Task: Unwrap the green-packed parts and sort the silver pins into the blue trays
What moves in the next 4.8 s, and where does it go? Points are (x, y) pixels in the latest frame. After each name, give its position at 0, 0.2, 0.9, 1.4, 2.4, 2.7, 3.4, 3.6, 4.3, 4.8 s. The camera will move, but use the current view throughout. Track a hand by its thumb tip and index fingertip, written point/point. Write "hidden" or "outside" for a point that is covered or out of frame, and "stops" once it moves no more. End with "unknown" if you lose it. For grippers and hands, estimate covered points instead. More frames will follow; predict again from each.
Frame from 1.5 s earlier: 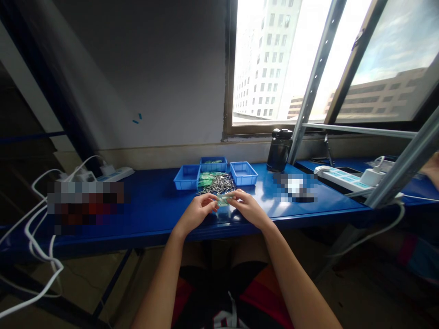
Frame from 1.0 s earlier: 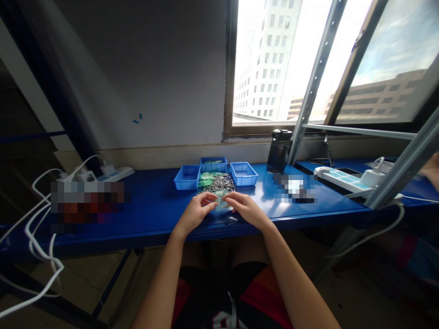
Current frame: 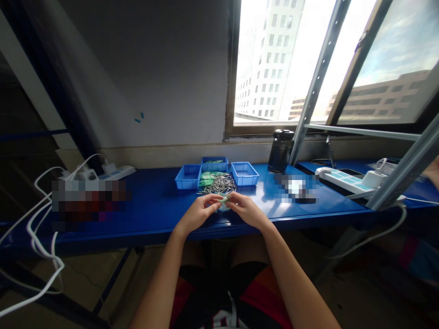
small translucent green plastic bag: (224, 203) (222, 205) (214, 156) hidden hidden hidden hidden hidden hidden hidden
small translucent green plastic bag: hidden hidden hidden (204, 178) (214, 191) (221, 202) stops
left hand: (220, 204)/(225, 199) (218, 202)/(218, 200) (217, 200)/(218, 201) (217, 199)/(218, 202) (217, 199)/(214, 190) (220, 203)/(223, 203) stops
right hand: (227, 203)/(225, 204) (228, 202)/(225, 200) (219, 155)/(217, 155) (203, 182)/(204, 177) (219, 193)/(216, 190) (224, 208)/(225, 209) (225, 203)/(222, 208) (225, 204)/(224, 209) (226, 205)/(223, 202) (227, 203)/(225, 203)

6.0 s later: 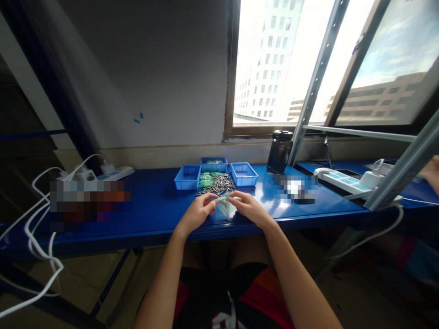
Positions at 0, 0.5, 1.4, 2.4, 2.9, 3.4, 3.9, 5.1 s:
left hand: (219, 201)/(221, 199) (216, 197)/(220, 197) (220, 206)/(221, 198) (219, 207)/(220, 202) (221, 208)/(221, 205) (220, 207)/(221, 201) (221, 207)/(219, 209) (218, 205)/(220, 203)
right hand: (229, 199)/(228, 203) (228, 199)/(225, 200) (228, 201)/(222, 196) (227, 208)/(225, 208) (227, 209)/(226, 210) (226, 208)/(226, 208) (227, 204)/(227, 205) (229, 203)/(231, 196)

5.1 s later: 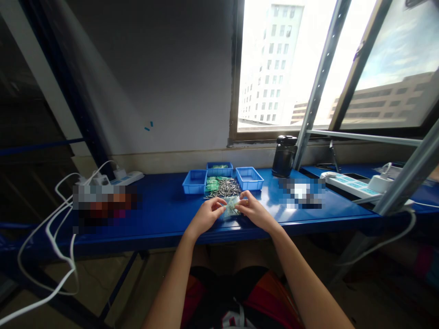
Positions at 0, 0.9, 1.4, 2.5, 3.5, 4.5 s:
small translucent green plastic bag: (232, 207) (230, 206) (231, 205) (229, 209) (231, 206) (219, 166)
left hand: (226, 208)/(227, 206) (226, 206)/(226, 212) (228, 207)/(232, 208) (225, 208)/(228, 206) (225, 210)/(230, 203) (220, 200)/(223, 203)
right hand: (236, 206)/(238, 200) (235, 204)/(235, 208) (233, 206)/(234, 208) (235, 204)/(234, 211) (232, 202)/(231, 194) (223, 165)/(223, 166)

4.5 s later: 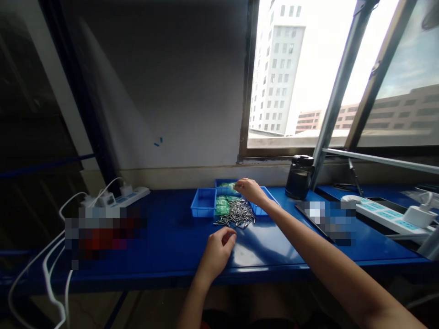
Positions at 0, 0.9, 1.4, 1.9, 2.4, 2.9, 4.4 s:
small translucent green plastic bag: hidden hidden (225, 200) (239, 221) (240, 233) (241, 235) (242, 240)
left hand: (235, 234)/(238, 237) (236, 233)/(239, 239) (236, 234)/(240, 239) (238, 236)/(235, 226) (240, 241)/(242, 247) (241, 241)/(241, 247) (243, 243)/(238, 243)
right hand: (235, 187)/(235, 189) (224, 200)/(223, 196) (231, 196)/(233, 200) (245, 213)/(244, 215) (246, 236)/(244, 239) (247, 237)/(245, 240) (249, 235)/(251, 239)

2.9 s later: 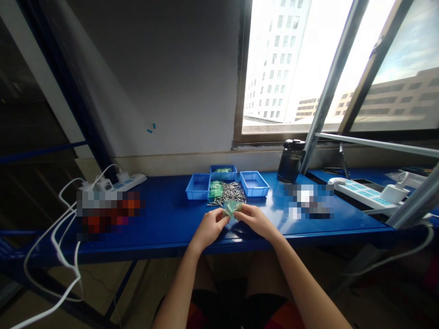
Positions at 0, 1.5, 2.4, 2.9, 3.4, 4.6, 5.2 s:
small translucent green plastic bag: (230, 212) (231, 216) (230, 215) (232, 214) (231, 213) (231, 222) (232, 221)
left hand: (230, 217)/(230, 222) (232, 219)/(228, 219) (229, 214)/(224, 223) (229, 216)/(226, 222) (229, 215)/(227, 216) (225, 215)/(226, 211) (225, 217)/(226, 218)
right hand: (236, 213)/(235, 216) (237, 212)/(240, 216) (237, 212)/(235, 205) (238, 216)/(236, 206) (238, 215)/(236, 206) (239, 215)/(237, 214) (238, 216)/(239, 215)

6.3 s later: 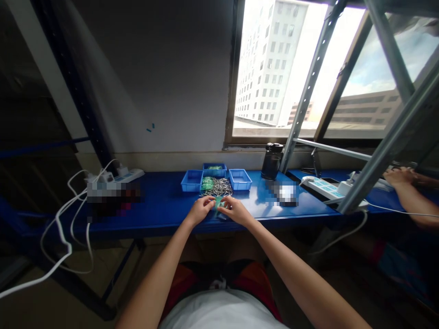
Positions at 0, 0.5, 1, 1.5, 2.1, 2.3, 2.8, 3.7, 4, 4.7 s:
small translucent green plastic bag: (219, 204) (216, 200) (212, 199) (209, 200) (209, 204) (208, 203) (212, 201) (214, 174) (211, 183) (214, 183)
left hand: (215, 202)/(216, 200) (214, 201)/(217, 198) (208, 201)/(209, 200) (207, 200)/(210, 199) (203, 204)/(210, 200) (203, 206)/(211, 201) (208, 203)/(210, 200) (212, 176)/(211, 170) (217, 184)/(220, 182) (211, 181)/(212, 182)
right hand: (219, 208)/(221, 204) (225, 202)/(222, 203) (211, 205)/(216, 200) (213, 203)/(213, 200) (213, 205)/(212, 202) (213, 204)/(213, 202) (216, 199)/(215, 202) (221, 179)/(219, 180) (215, 180)/(212, 182) (219, 181)/(219, 184)

